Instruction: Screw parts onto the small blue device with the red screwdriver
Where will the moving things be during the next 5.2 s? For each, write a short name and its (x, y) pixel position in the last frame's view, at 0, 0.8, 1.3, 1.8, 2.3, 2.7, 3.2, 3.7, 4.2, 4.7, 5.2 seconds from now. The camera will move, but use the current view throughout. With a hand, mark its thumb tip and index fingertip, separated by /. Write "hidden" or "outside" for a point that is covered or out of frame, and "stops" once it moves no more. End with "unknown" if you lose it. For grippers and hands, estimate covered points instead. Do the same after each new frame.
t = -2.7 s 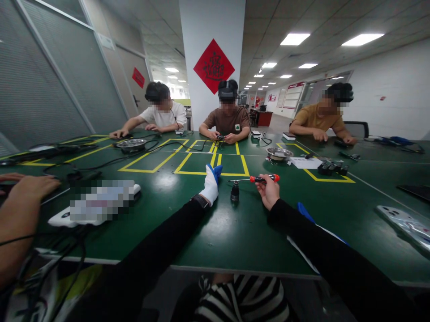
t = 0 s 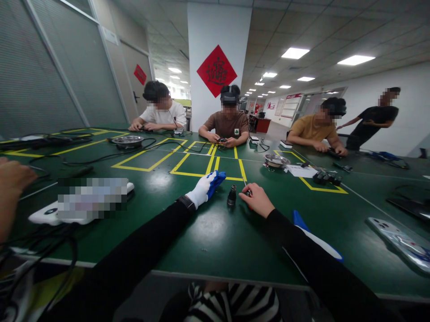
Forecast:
red and black screwdriver: (248, 192) (249, 200) (249, 200) (249, 200) (249, 200) (249, 200) (249, 200) (249, 200) (249, 200) (249, 194) (261, 177)
left hand: (218, 171)/(221, 172) (234, 191)/(238, 189) (232, 189)/(238, 189) (236, 195)/(238, 194) (217, 176)/(214, 165) (236, 207)/(240, 183) (234, 204)/(240, 186) (233, 203)/(237, 183) (238, 198)/(238, 185) stops
right hand: (241, 194)/(243, 194) (236, 197)/(237, 195) (237, 194)/(235, 193) (236, 201)/(232, 199) (246, 186)/(245, 187) (236, 199)/(236, 200) (235, 199)/(236, 200) (236, 197)/(237, 199) (244, 190)/(247, 183) (247, 197)/(249, 195) (262, 175)/(264, 175)

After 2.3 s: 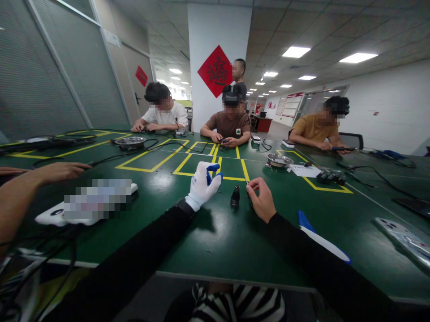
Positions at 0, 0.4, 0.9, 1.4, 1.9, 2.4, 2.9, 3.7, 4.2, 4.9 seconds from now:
red and black screwdriver: (251, 200) (251, 200) (251, 200) (251, 200) (251, 200) (253, 194) (266, 178) (258, 179) (273, 172) (268, 180)
left hand: (220, 177)/(217, 165) (240, 207)/(244, 183) (238, 205)/(243, 186) (237, 203)/(240, 184) (241, 198)/(241, 185) (242, 197)/(242, 187) (241, 197)/(242, 187) (242, 199)/(244, 190) (242, 205)/(242, 181) (242, 203)/(240, 195)
right hand: (250, 187)/(249, 187) (240, 199)/(240, 200) (239, 199)/(240, 200) (240, 197)/(241, 199) (248, 190)/(250, 183) (251, 197)/(253, 196) (267, 175)/(268, 175) (255, 179)/(252, 179) (266, 174)/(260, 176) (254, 188)/(249, 184)

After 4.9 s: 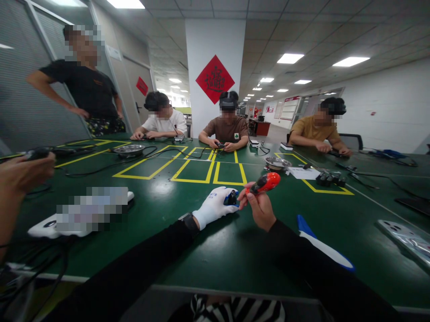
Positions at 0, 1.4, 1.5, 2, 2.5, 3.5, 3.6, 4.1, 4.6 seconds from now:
red and black screwdriver: (261, 184) (263, 185) (263, 184) (264, 185) (265, 176) (262, 178) (265, 180) (262, 178) (267, 179)
right hand: (248, 193)/(244, 189) (250, 193)/(245, 189) (249, 192)/(245, 189) (249, 193)/(245, 189) (249, 185)/(254, 180) (253, 184)/(250, 178) (250, 186)/(250, 183) (256, 183)/(252, 173) (256, 184)/(256, 174)

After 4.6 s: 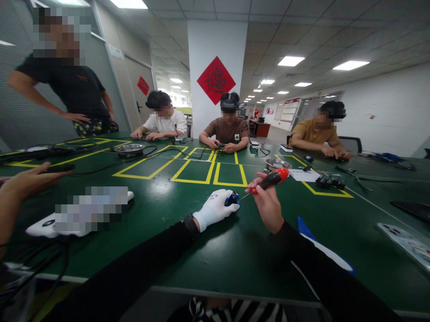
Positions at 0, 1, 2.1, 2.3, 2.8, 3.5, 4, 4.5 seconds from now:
red and black screwdriver: (269, 181) (264, 185) (272, 197) (273, 194) (269, 176) (270, 180) stops
right hand: (257, 186)/(258, 175) (249, 193)/(247, 192) (247, 195)/(255, 195) (246, 193)/(253, 196) (255, 187)/(254, 174) (253, 188)/(257, 179) (257, 187)/(258, 177) (255, 189)/(256, 180)

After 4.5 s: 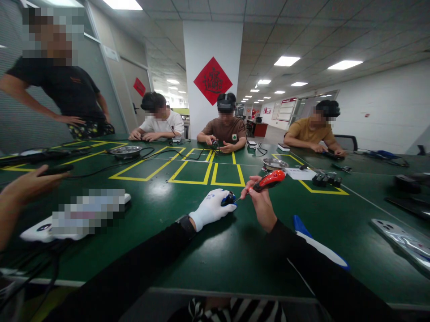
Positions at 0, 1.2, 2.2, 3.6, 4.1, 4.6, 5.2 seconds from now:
red and black screwdriver: (267, 181) (264, 179) (249, 190) (236, 204) stops
small dark device: (228, 199) (229, 200) (230, 199) (228, 199) (228, 198) (228, 197) (218, 184)
left hand: (236, 206)/(230, 204) (236, 209)/(231, 203) (237, 205)/(232, 203) (234, 203)/(230, 199) (234, 203)/(229, 201) (234, 205)/(231, 200) (225, 193)/(225, 181)
right hand: (251, 189)/(252, 180) (247, 189)/(246, 185) (247, 189)/(248, 204) unknown

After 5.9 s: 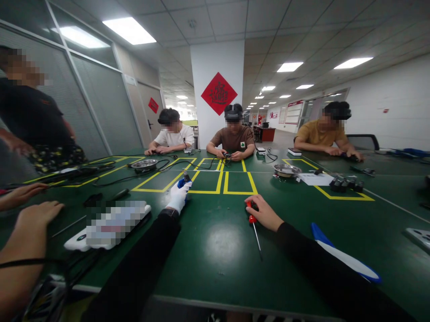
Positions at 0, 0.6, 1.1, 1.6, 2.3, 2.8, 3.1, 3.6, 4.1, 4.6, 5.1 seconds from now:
small dark device: (184, 180) (178, 181) (175, 184) (173, 191) (173, 187) (172, 184) (178, 177) (184, 178) (209, 190) (240, 205) (245, 207)
left hand: (193, 182)/(190, 179) (177, 175)/(182, 178) (177, 188)/(178, 180) (170, 189)/(176, 185) (172, 188)/(178, 182) (176, 186)/(176, 178) (180, 175)/(183, 176) (184, 172)/(193, 177) unknown
right hand: (250, 207)/(246, 202) (250, 207)/(246, 203) (250, 208)/(246, 202) (250, 208)/(246, 203) (250, 208)/(246, 203) (250, 208)/(246, 203) (250, 208)/(246, 203) (250, 208)/(246, 203) (250, 206)/(247, 202) (247, 203)/(246, 201) (241, 211)/(241, 204)

